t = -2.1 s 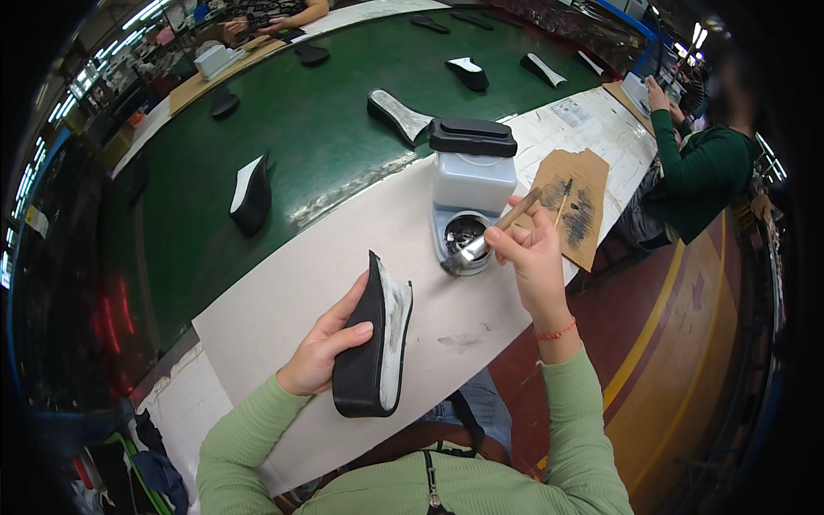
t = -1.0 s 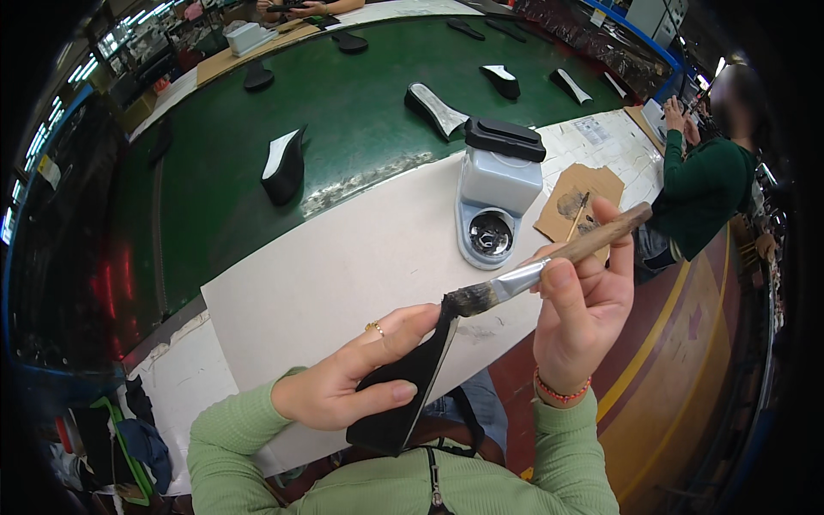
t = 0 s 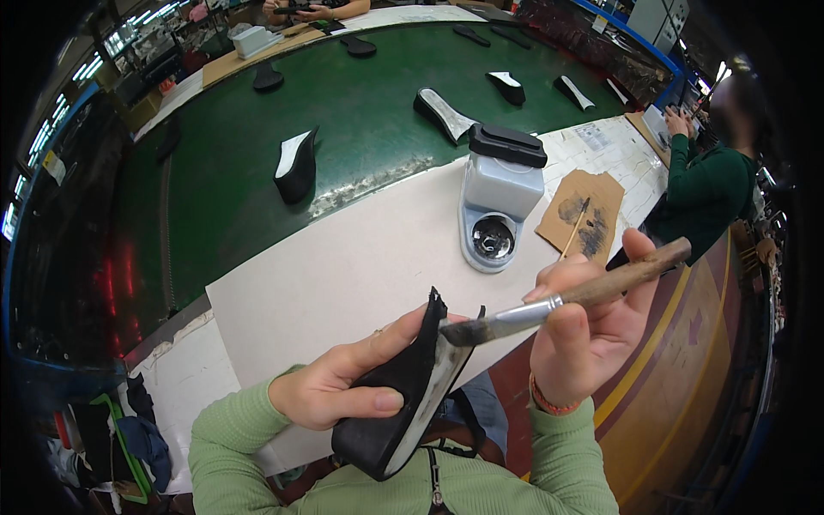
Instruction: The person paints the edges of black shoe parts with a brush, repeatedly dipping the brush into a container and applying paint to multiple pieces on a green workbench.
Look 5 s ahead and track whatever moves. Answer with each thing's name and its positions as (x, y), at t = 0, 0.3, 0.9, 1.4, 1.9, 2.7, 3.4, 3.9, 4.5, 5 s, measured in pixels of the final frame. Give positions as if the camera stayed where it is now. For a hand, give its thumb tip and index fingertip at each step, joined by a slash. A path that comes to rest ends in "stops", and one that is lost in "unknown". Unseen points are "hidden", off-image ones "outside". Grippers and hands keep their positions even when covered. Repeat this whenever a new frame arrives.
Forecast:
black and white wedge heel: (403, 389) (409, 393) (407, 381) (405, 389) (406, 385) (394, 362) (391, 364) (386, 375) (382, 370) (382, 356)
wooden-handled brush: (566, 299) (571, 268) (561, 276) (559, 269) (588, 278) (551, 333) (543, 340) (526, 363) (516, 385) (574, 312)
left hand: (399, 408)/(433, 306) (401, 413)/(444, 318) (406, 398)/(435, 316) (407, 411)/(452, 335) (409, 403)/(444, 323) (400, 375)/(417, 295) (397, 381)/(413, 295) (397, 389)/(401, 288) (391, 386)/(393, 285) (389, 366)/(383, 270)
right hand: (549, 316)/(628, 221) (567, 284)/(627, 209) (569, 277)/(594, 203) (564, 271)/(603, 198) (590, 285)/(644, 217) (490, 338)/(626, 300) (477, 345)/(622, 308) (463, 365)/(604, 343) (449, 380)/(584, 374) (535, 315)/(641, 242)

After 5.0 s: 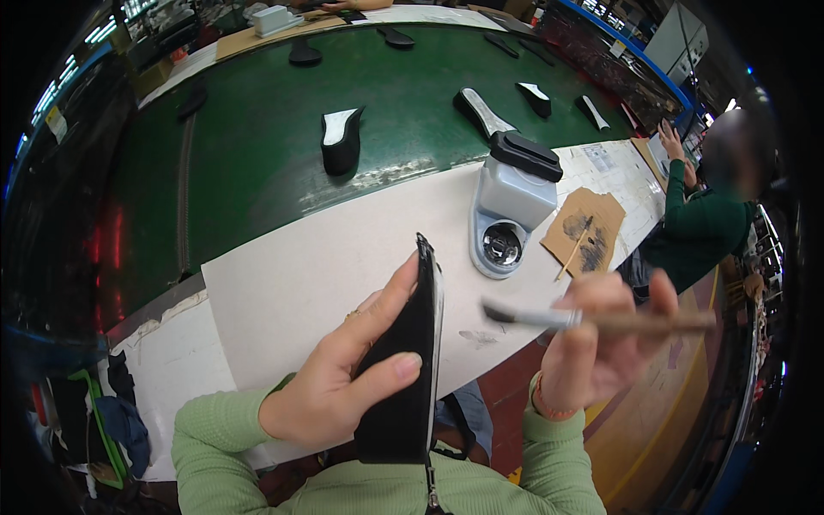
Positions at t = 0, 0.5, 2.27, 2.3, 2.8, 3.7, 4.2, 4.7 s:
black and white wedge heel: (404, 353) hidden (413, 359) (413, 359) (408, 349) (399, 331) (388, 317) (379, 311)
wooden-handled brush: (596, 321) (544, 235) (554, 288) (554, 288) (547, 298) (534, 315) (525, 330) (523, 349)
right hand: (560, 321)/(659, 263) (535, 237)/(562, 211) (542, 300)/(608, 238) (541, 301)/(608, 239) (527, 310)/(601, 243) (509, 327)/(584, 258) (496, 343)/(574, 274) (478, 368)/(568, 296)

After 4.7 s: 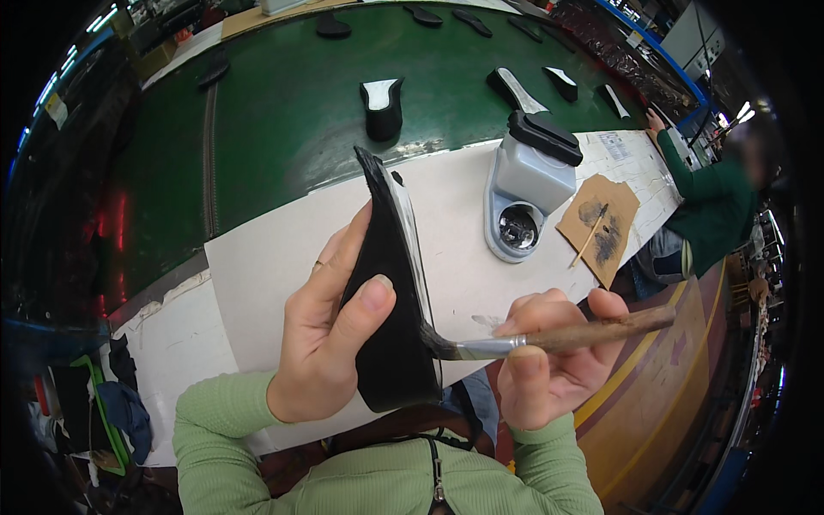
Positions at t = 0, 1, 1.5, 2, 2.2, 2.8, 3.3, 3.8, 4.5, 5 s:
black and white wedge heel: (394, 294) (400, 269) (407, 251) (432, 264) (440, 273) (424, 262) (417, 260) (411, 257) (419, 280) (423, 302)
wooden-handled brush: (547, 340) (575, 228) (559, 227) (527, 256) (561, 255) (562, 296) (559, 310) (557, 320) (563, 335) (575, 347)
left hand: (382, 286)/(376, 216) (384, 242)/(419, 247) (396, 249)/(410, 225) (415, 288)/(430, 230) (418, 312)/(439, 244) (422, 319)/(425, 228) unknown
right hand: (498, 358)/(596, 285) (573, 228)/(599, 209) (551, 226)/(567, 211) (539, 258)/(542, 216) (568, 259)/(594, 220) (559, 303)/(605, 248) (549, 318)/(602, 257) (544, 332)/(604, 264) (537, 353)/(608, 281) (532, 370)/(613, 296)

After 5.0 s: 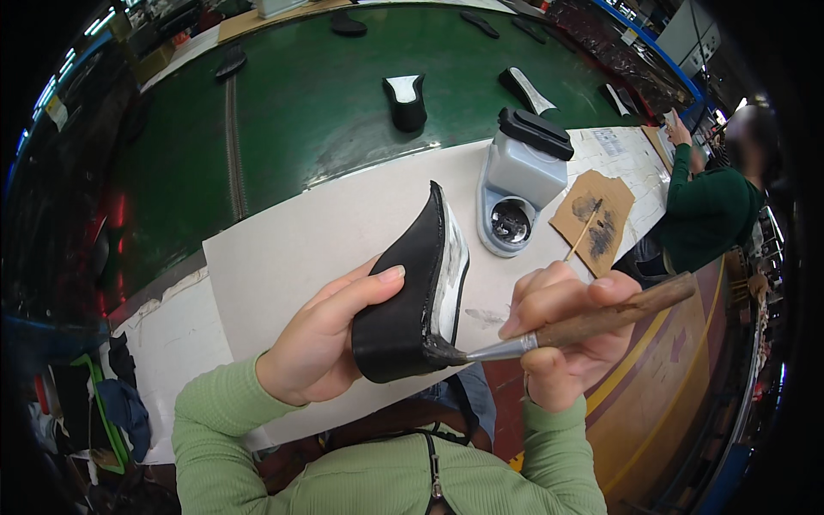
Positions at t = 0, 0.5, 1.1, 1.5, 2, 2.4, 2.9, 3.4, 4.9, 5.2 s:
black and white wedge heel: (411, 294) (419, 308) (422, 323) (422, 323) (401, 289) (359, 303) (327, 245) (403, 259) (405, 272) (404, 281)
wooden-handled brush: (559, 333) (570, 336) (588, 348) (599, 358) (520, 260) (560, 215) (547, 213) (532, 228) (613, 298) (617, 297)
left hand: (397, 271)/(432, 267) (398, 273)/(441, 286) (394, 282)/(447, 309) (392, 288)/(443, 311) (367, 285)/(409, 257) (301, 276)/(345, 268) (321, 268)/(311, 236) (370, 261)/(367, 189) (421, 344)/(387, 187) (422, 342)/(385, 190)
right hand: (516, 358)/(596, 280) (515, 365)/(574, 287) (505, 394)/(534, 302) (511, 401)/(544, 333) (508, 275)/(539, 216) (541, 216)/(564, 196) (539, 216)/(556, 197) (550, 226)/(543, 194) (578, 318)/(666, 240) (561, 318)/(674, 242)

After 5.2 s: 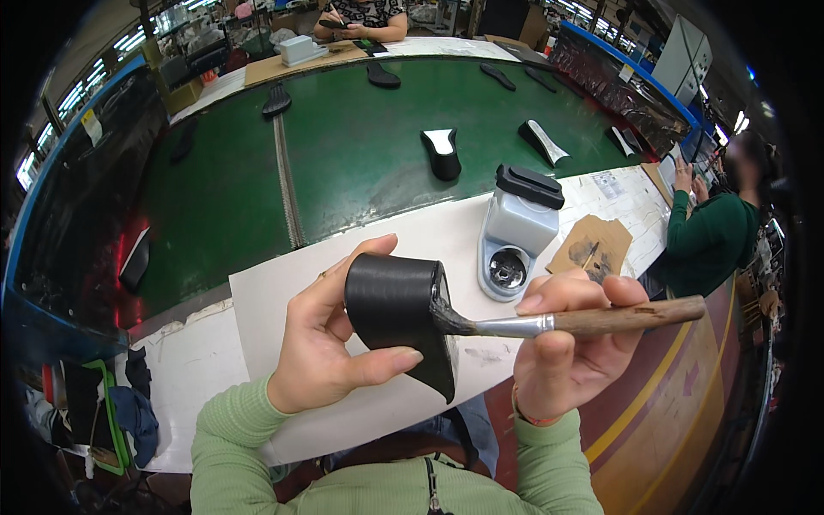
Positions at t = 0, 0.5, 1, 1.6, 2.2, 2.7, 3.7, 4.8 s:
black and white wedge heel: (402, 315) (406, 324) (406, 323) (396, 315) (392, 308) (408, 337) (405, 279) (419, 310)
wooden-handled brush: (569, 322) (567, 326) (562, 329) (555, 337) (553, 350) (566, 280) (549, 267) (525, 288)
left hand: (414, 364)/(389, 243) (417, 356)/(391, 249) (411, 343)/(391, 251) (392, 325)/(387, 259) (372, 303)/(374, 254) (367, 286)/(404, 267) (369, 247)/(401, 249) (383, 296)/(420, 268)
right hand: (522, 341)/(621, 272) (512, 345)/(610, 273) (512, 349)/(602, 273) (506, 359)/(588, 285) (503, 374)/(576, 304) (537, 300)/(609, 252) (542, 270)/(557, 251) (519, 295)/(552, 249)

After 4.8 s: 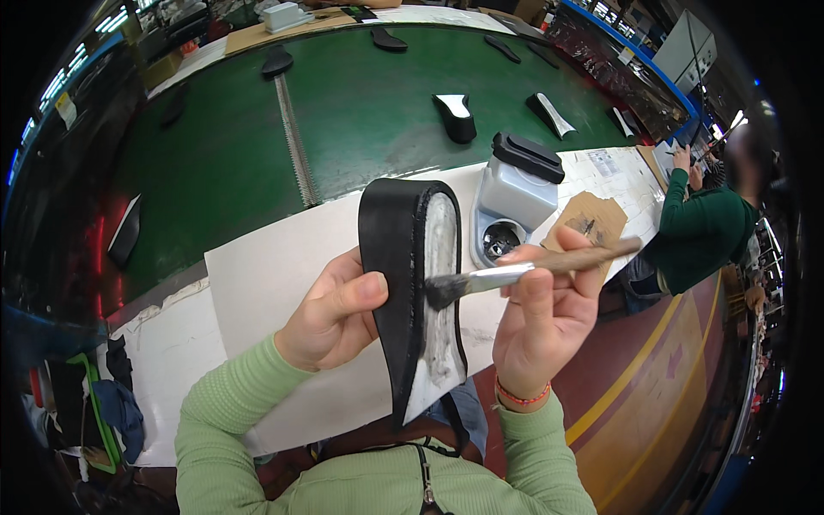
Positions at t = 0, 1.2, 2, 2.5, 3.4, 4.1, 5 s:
black and white wedge heel: (413, 291) (384, 263) (373, 251) (366, 246) (390, 266) (393, 279) (365, 230)
wooden-handled brush: (534, 269) (538, 310) (538, 335) (539, 365) (563, 265) (522, 364) (480, 418)
left hand: (374, 276)/(414, 242) (371, 266)/(372, 203) (349, 250)/(355, 196) (330, 228)/(355, 200) (333, 219)/(386, 215) (329, 217)/(392, 209) (319, 200)/(350, 175)
right hand: (529, 278)/(564, 228) (526, 326)/(571, 256) (518, 351)/(570, 285) (498, 384)/(576, 326) (558, 282)/(595, 229) (461, 377)/(540, 366) (464, 429)/(513, 413)

